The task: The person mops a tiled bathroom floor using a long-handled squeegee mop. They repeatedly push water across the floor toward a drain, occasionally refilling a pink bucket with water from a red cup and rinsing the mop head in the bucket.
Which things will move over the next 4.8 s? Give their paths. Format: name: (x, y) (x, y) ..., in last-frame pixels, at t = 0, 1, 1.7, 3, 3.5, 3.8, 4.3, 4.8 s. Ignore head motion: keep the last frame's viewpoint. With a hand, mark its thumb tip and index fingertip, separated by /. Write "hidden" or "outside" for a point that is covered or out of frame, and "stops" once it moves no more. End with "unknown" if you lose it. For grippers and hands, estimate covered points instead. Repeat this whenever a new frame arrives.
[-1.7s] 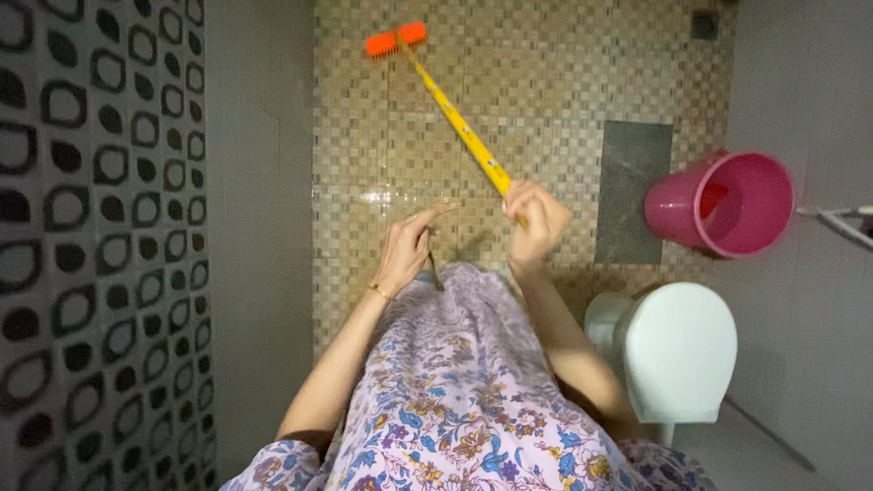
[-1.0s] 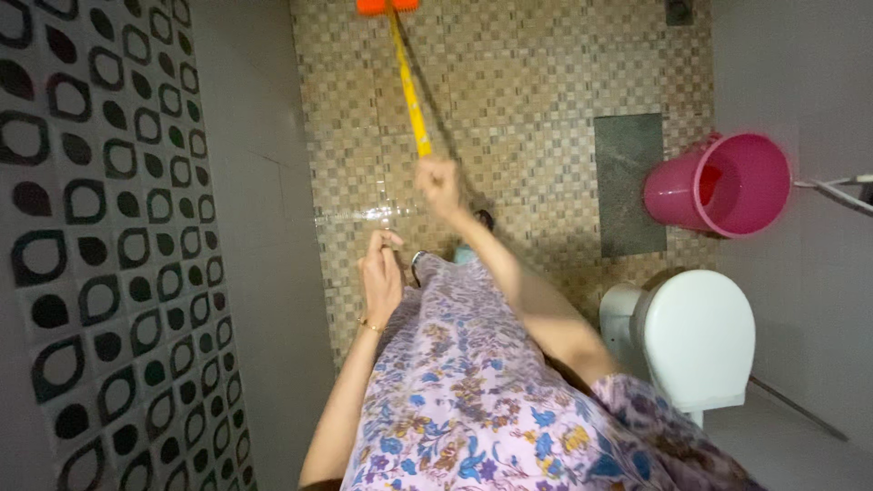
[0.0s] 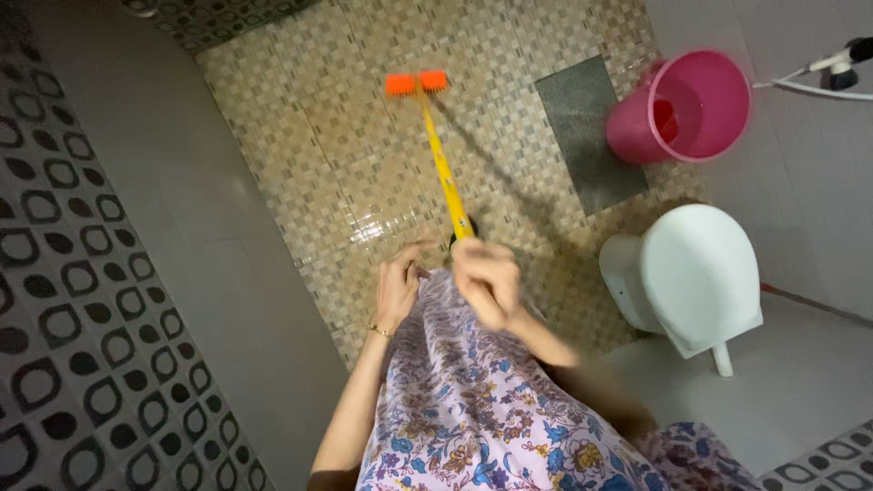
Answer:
yellow-handled orange floor brush: (441, 161) (518, 52) outside outside outside outside outside outside
left hand: (412, 265)/(431, 242) (458, 163)/(465, 147) outside outside outside outside outside outside
right hand: (465, 283)/(473, 289) (495, 184)/(500, 192) outside/(578, 7) outside outside outside outside outside

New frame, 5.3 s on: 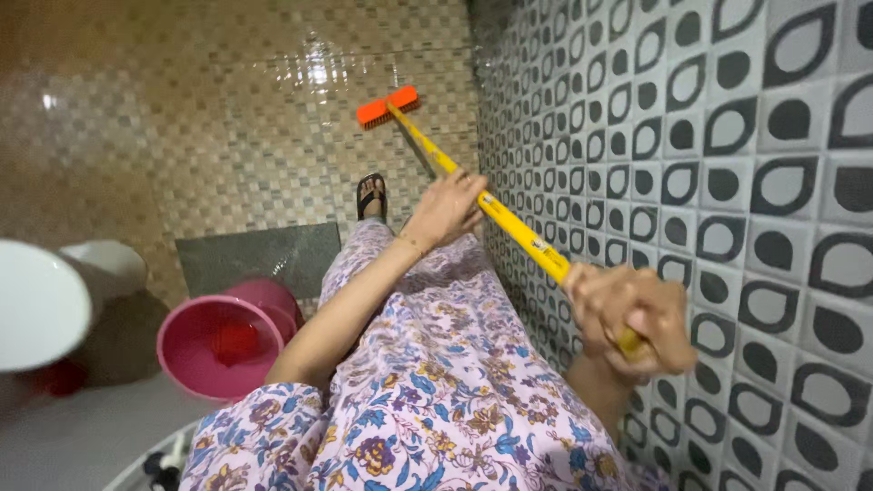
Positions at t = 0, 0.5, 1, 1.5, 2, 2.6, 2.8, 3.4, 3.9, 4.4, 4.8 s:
yellow-handled orange floor brush: (450, 168) (300, 132) (309, 243) (116, 187) (60, 178) outside outside outside outside outside outside
left hand: (479, 212)/(479, 189) (357, 163)/(345, 147) (398, 223)/(386, 224) (208, 184)/(198, 178) (199, 182)/(189, 178) (65, 121)/(76, 123) (53, 156)/(30, 149) outside outside outside outside
right hand: (636, 317)/(624, 338) (387, 257)/(395, 266) (506, 316)/(516, 329) (228, 250)/(244, 258) (141, 208)/(163, 205) outside (6, 134)/(18, 146) outside outside outside outside

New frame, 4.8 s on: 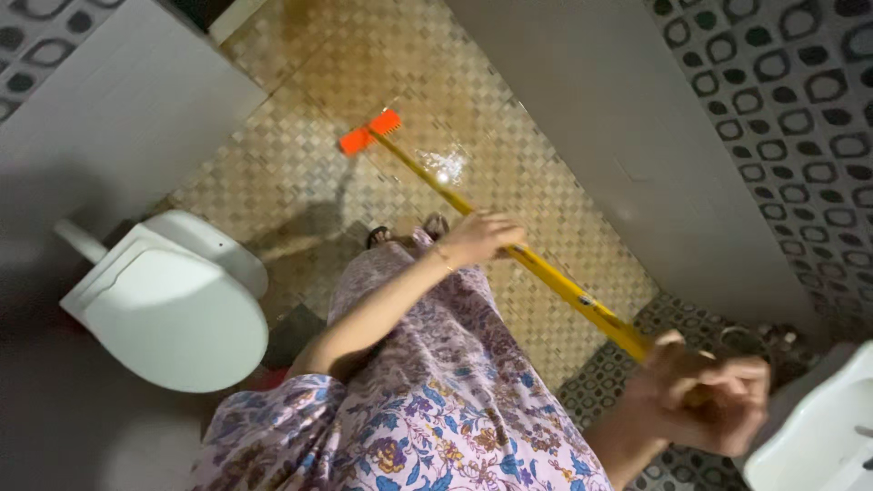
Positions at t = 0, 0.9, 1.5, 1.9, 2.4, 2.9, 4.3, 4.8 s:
yellow-handled orange floor brush: (464, 207) (568, 118) (511, 71) (503, 103) (569, 227) (521, 269) (524, 350) (588, 287)
left hand: (521, 251)/(523, 236) (597, 168)/(608, 149) (497, 132)/(504, 117) (494, 170)/(495, 158) (509, 273)/(516, 268) (462, 302)/(466, 298) (573, 388)/(634, 392) (694, 265)/(786, 270)
right hand: (740, 398)/(704, 376) (846, 232)/(816, 247) (683, 167)/(654, 167) (641, 228)/(628, 219) (574, 432)/(562, 415) (465, 483)/(461, 463) (428, 464)/(421, 450) (500, 325)/(494, 317)

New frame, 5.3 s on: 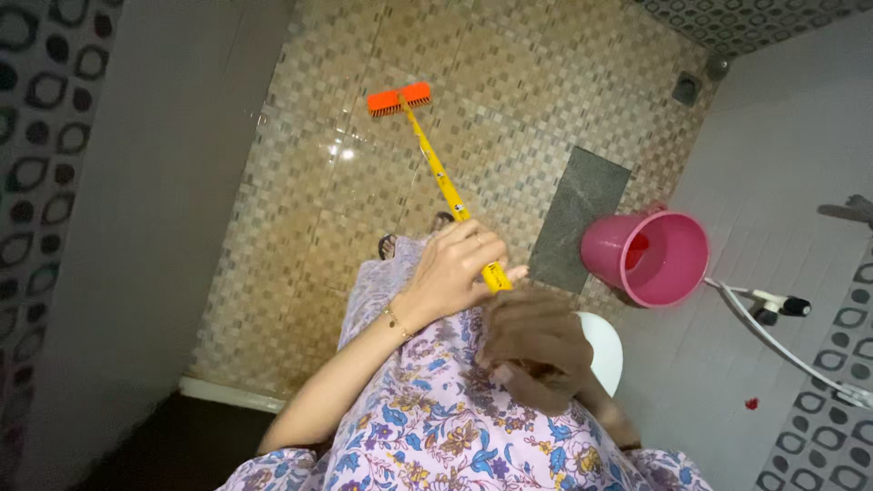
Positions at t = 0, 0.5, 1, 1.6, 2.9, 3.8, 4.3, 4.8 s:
yellow-handled orange floor brush: (447, 187) (412, 30) outside outside outside outside outside outside
left hand: (518, 275)/(494, 262) (436, 131)/(440, 112) (528, 69)/(521, 53) outside outside outside outside outside
right hand: (499, 354)/(493, 353) (403, 165)/(401, 167) (478, 55)/(470, 46) outside outside outside outside outside

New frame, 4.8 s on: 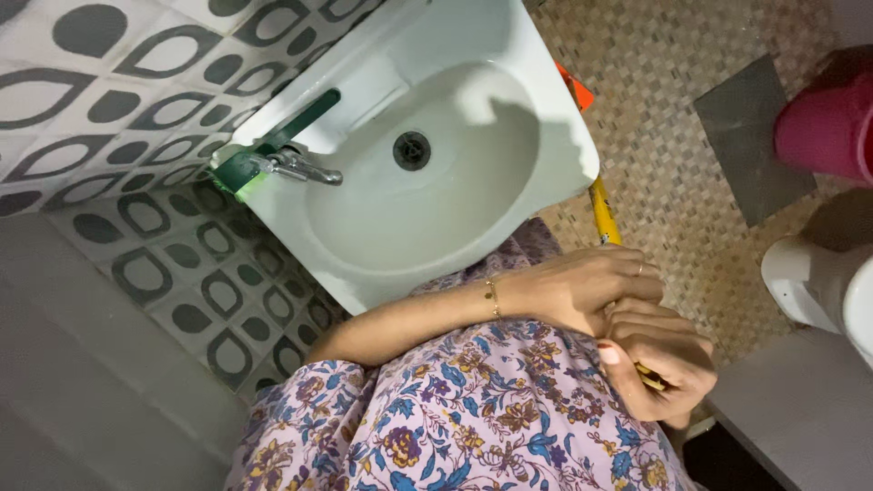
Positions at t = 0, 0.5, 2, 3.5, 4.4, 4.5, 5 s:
yellow-handled orange floor brush: (602, 209) (610, 191) (603, 196) (779, 73) outside outside outside
left hand: (621, 334)/(647, 305) (639, 336)/(685, 276) (638, 327)/(672, 295) (746, 191)/(754, 180) (872, 149)/(862, 141) (860, 118)/(866, 116) outside
right hand: (606, 340)/(621, 369) (636, 333)/(638, 350) (605, 330)/(601, 343) (689, 203)/(697, 219) outside outside/(853, 130) outside

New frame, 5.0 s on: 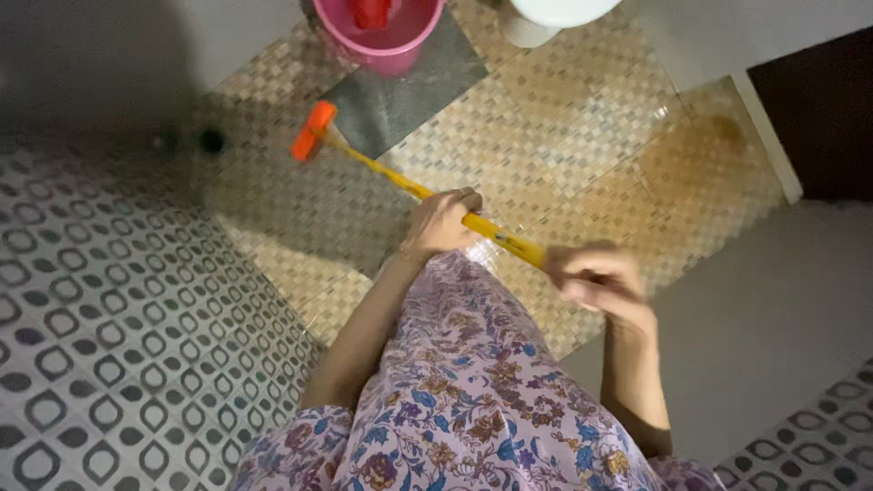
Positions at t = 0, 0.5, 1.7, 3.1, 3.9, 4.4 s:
yellow-handled orange floor brush: (423, 194) (392, 116) outside outside stops
pink plastic bucket: (379, 25) (379, 25) (379, 25) (372, 39) (349, 21) (373, 68)
red plastic mug: (370, 11) (370, 11) (370, 11) (367, 66) (395, 37) (418, 170)
left hand: (483, 221)/(471, 210) (415, 89)/(406, 90) outside (338, 65)/(353, 54) (332, 86)/(326, 82) (348, 86)/(345, 83)
right hand: (570, 287)/(567, 296) (537, 130)/(540, 70) outside (353, 77)/(360, 63) (387, 81)/(393, 65) (399, 149)/(411, 157)

